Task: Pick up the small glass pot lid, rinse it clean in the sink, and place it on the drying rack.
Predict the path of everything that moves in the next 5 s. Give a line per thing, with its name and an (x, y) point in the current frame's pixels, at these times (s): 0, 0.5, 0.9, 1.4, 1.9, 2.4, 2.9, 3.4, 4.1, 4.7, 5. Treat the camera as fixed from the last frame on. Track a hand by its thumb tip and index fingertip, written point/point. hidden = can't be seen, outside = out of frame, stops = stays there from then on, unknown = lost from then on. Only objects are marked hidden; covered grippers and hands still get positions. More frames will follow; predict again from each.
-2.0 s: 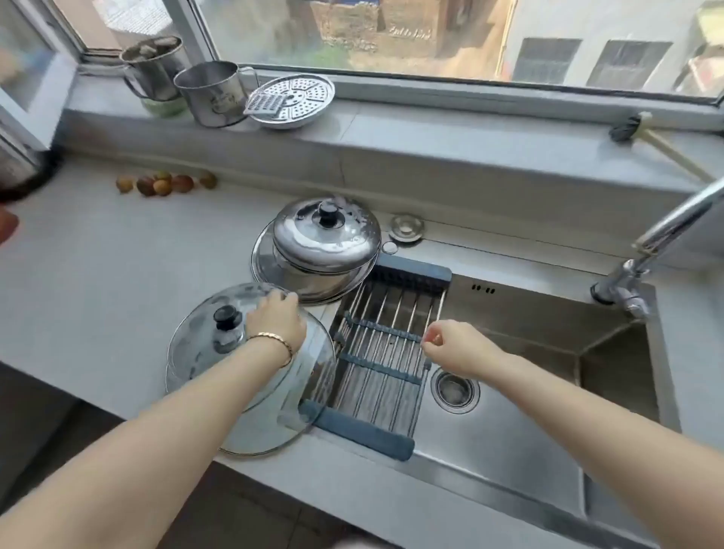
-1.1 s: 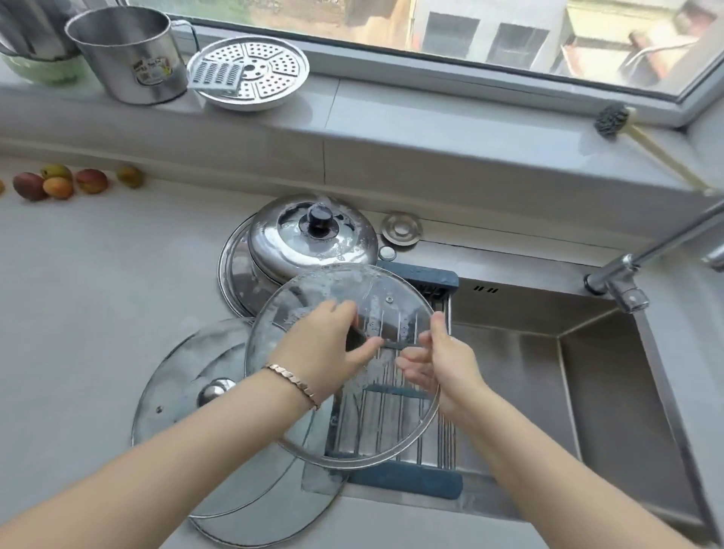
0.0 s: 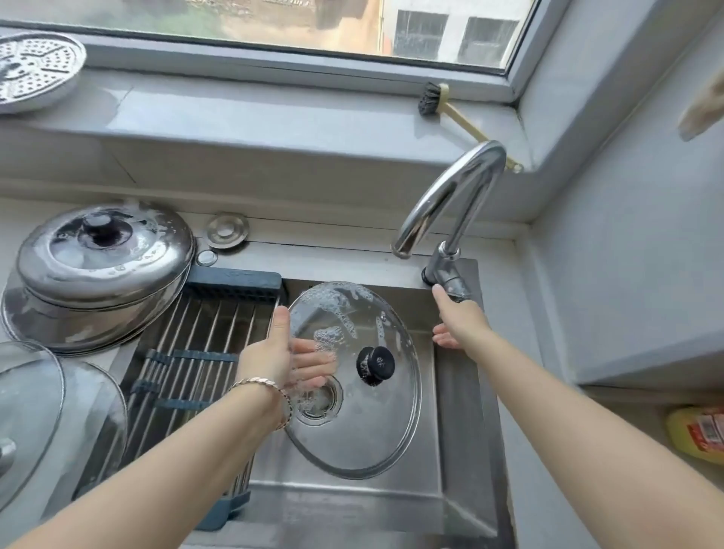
small glass lid with black knob: (352, 379) (356, 350) (353, 356) (336, 381) (339, 390) (346, 373) (349, 323) (328, 322) (329, 333) (342, 365) (322, 353)
left hand: (286, 305)/(319, 347) (290, 278)/(327, 321) (290, 282)/(327, 328) (295, 289)/(316, 350) (295, 305)/(320, 362) (288, 297)/(310, 350) (267, 270)/(307, 308) (245, 281)/(291, 312) (242, 286)/(287, 320) (255, 303)/(291, 340) (236, 291)/(276, 327)
right hand: (433, 285)/(436, 318) (450, 296)/(438, 318) (444, 296)/(451, 309) (316, 320)/(337, 278) (338, 286)/(379, 268) (299, 311)/(338, 272) (288, 345)/(282, 303) (337, 338)/(394, 300) (358, 349)/(395, 294) (267, 412)/(257, 348) (358, 303)/(362, 308)

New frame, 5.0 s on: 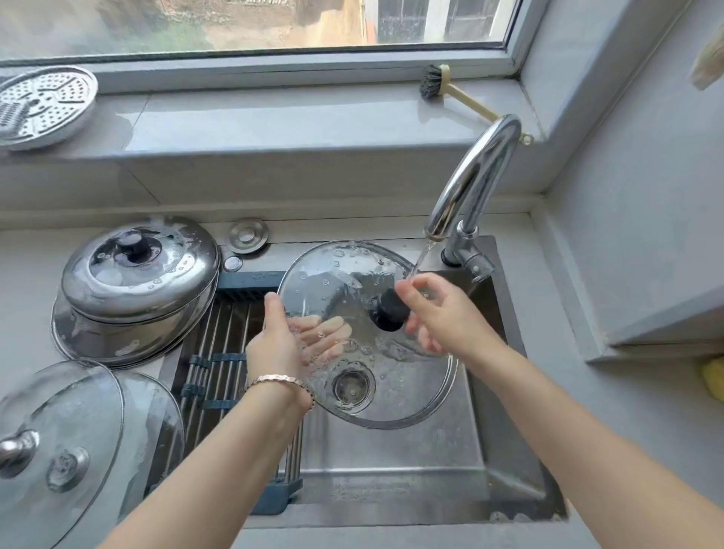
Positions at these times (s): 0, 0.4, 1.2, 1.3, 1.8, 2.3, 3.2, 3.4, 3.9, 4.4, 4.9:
small glass lid with black knob: (368, 334) (375, 328) (429, 365) (426, 368) (401, 315) (405, 363) (403, 369) (410, 378) (354, 327) (357, 373) (397, 356)
left hand: (276, 287)/(316, 317) (284, 279)/(321, 310) (348, 343)/(365, 357) (358, 355)/(344, 358) (390, 345)/(394, 304) (333, 324)/(342, 330) (323, 322)/(339, 334) (333, 322)/(348, 333) (333, 287)/(335, 286) (300, 320)/(308, 327) (320, 317)/(334, 332)
right hand: (391, 286)/(394, 291) (383, 306)/(389, 299) (481, 300)/(475, 315) (466, 305)/(463, 318) (372, 319)/(388, 315) (347, 352)/(357, 297) (348, 406)/(327, 350) (357, 337)/(355, 285) (401, 379)/(402, 395) (372, 357)/(401, 331) (361, 365)/(362, 304)

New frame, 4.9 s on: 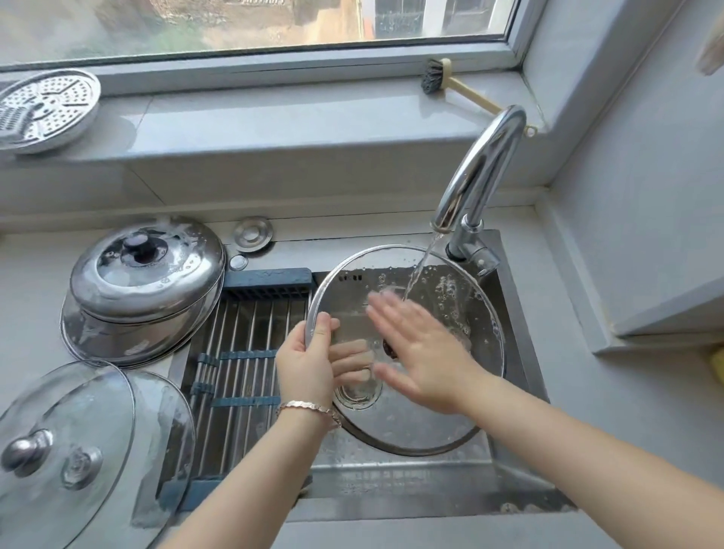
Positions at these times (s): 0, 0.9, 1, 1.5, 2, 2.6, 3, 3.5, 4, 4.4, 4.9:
small glass lid with black knob: (406, 349) (385, 298) (363, 282) (390, 358) (416, 309) (375, 358) (427, 361) (400, 366) (341, 307) (392, 323) (375, 323)
left hand: (329, 312)/(342, 326) (297, 285)/(316, 291) (289, 268)/(303, 276) (328, 320)/(321, 313) (350, 342)/(363, 351) (345, 338)/(339, 342) (326, 328)/(336, 335) (366, 291)/(395, 311) (252, 315)/(279, 318) (304, 327)/(321, 349) (297, 284)/(315, 300)
right hand: (370, 359)/(369, 298) (352, 399)/(321, 356) (390, 400)/(360, 373) (459, 351)/(437, 359) (467, 256)/(458, 238) (363, 425)/(357, 367) (461, 318)/(463, 324) (449, 363)/(425, 379) (411, 257)/(403, 277) (443, 247)/(449, 279) (366, 312)/(390, 299)

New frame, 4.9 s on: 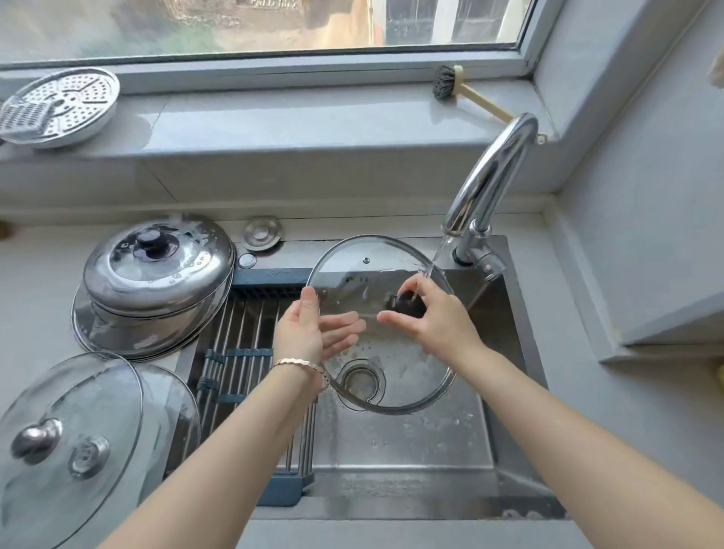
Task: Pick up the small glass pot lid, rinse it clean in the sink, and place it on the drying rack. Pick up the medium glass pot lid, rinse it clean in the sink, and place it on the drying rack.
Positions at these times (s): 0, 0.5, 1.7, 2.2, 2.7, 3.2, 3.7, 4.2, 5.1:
small glass lid with black knob: (384, 324) (380, 334) (366, 370) (389, 361) (349, 406) (275, 350) stops
medium glass lid with steel knob: (55, 446) (55, 446) (55, 446) (55, 446) (55, 446) (55, 446) (55, 446) (57, 455) (393, 427)
left hand: (308, 283)/(325, 299) (360, 277)/(352, 300) (367, 330)/(369, 346) (309, 361)/(315, 383) (211, 402)/(221, 398) (147, 380)/(155, 380) (143, 385)/(157, 383) (52, 430)/(49, 418) (375, 378)/(363, 344)
right hand: (375, 313)/(398, 300) (424, 306)/(422, 334) (399, 337)/(397, 324) (410, 351)/(413, 354) (337, 388)/(352, 383) (237, 348)/(253, 334) (251, 358)/(267, 324) (211, 397)/(219, 390) (481, 354)/(463, 379)

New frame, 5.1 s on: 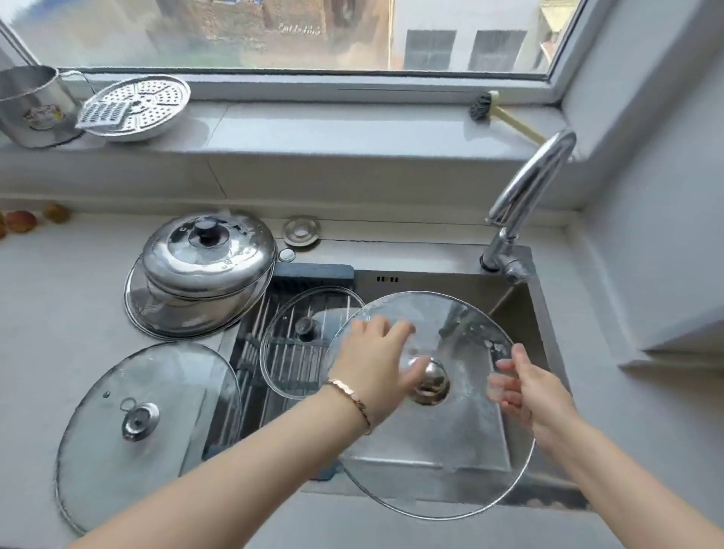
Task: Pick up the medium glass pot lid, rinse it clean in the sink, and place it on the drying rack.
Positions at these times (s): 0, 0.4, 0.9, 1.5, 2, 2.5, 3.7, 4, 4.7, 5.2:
medium glass lid with steel knob: (431, 404) (453, 371) (439, 323) (443, 323) (436, 318) (424, 301) (431, 317) (430, 314) (429, 310) (457, 335)
chrome faucet handle: (515, 271) (515, 271) (516, 268) (518, 269) (528, 261) (528, 261) (520, 269) (521, 266) stops
left hand: (421, 353)/(408, 325) (373, 300)/(405, 334) (363, 269)/(390, 298) (366, 268)/(395, 297) (360, 271)/(392, 297) (342, 275)/(381, 293) (351, 281)/(381, 305) (349, 278)/(380, 303) (345, 283)/(380, 303) (372, 291)/(408, 319)
right hand: (513, 343)/(495, 366) (540, 326)/(524, 344) (498, 263)/(495, 287) (511, 279)/(501, 297) (458, 296)/(472, 270) (432, 317)/(469, 280) (513, 281)/(502, 298) (499, 272)/(522, 286) (408, 353)/(408, 317) (413, 313)/(411, 271)

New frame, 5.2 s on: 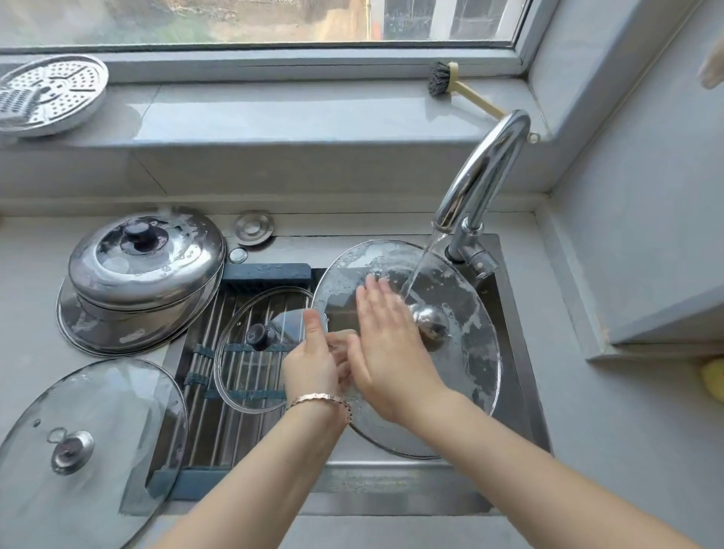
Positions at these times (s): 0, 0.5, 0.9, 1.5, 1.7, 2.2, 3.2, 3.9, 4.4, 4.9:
medium glass lid with steel knob: (406, 348) (404, 375) (402, 359) (396, 337) (394, 317) (392, 317) (373, 356) (447, 364) (422, 351) (422, 362)
left hand: (309, 305)/(351, 334) (321, 315)/(360, 355) (325, 305)/(365, 345) (332, 289)/(368, 328) (310, 266)/(345, 303) (292, 271)/(328, 298) (322, 328)/(352, 344) (350, 342)/(372, 374) (320, 318)/(358, 335) (319, 322)/(356, 342)
right hand: (351, 331)/(354, 279) (336, 325)/(354, 272) (368, 273)/(398, 240) (407, 239)/(438, 251) (332, 289)/(339, 248) (313, 307)/(305, 270) (371, 431)/(386, 351) (506, 331)/(500, 322) (364, 354)/(381, 297) (350, 370)/(352, 308)

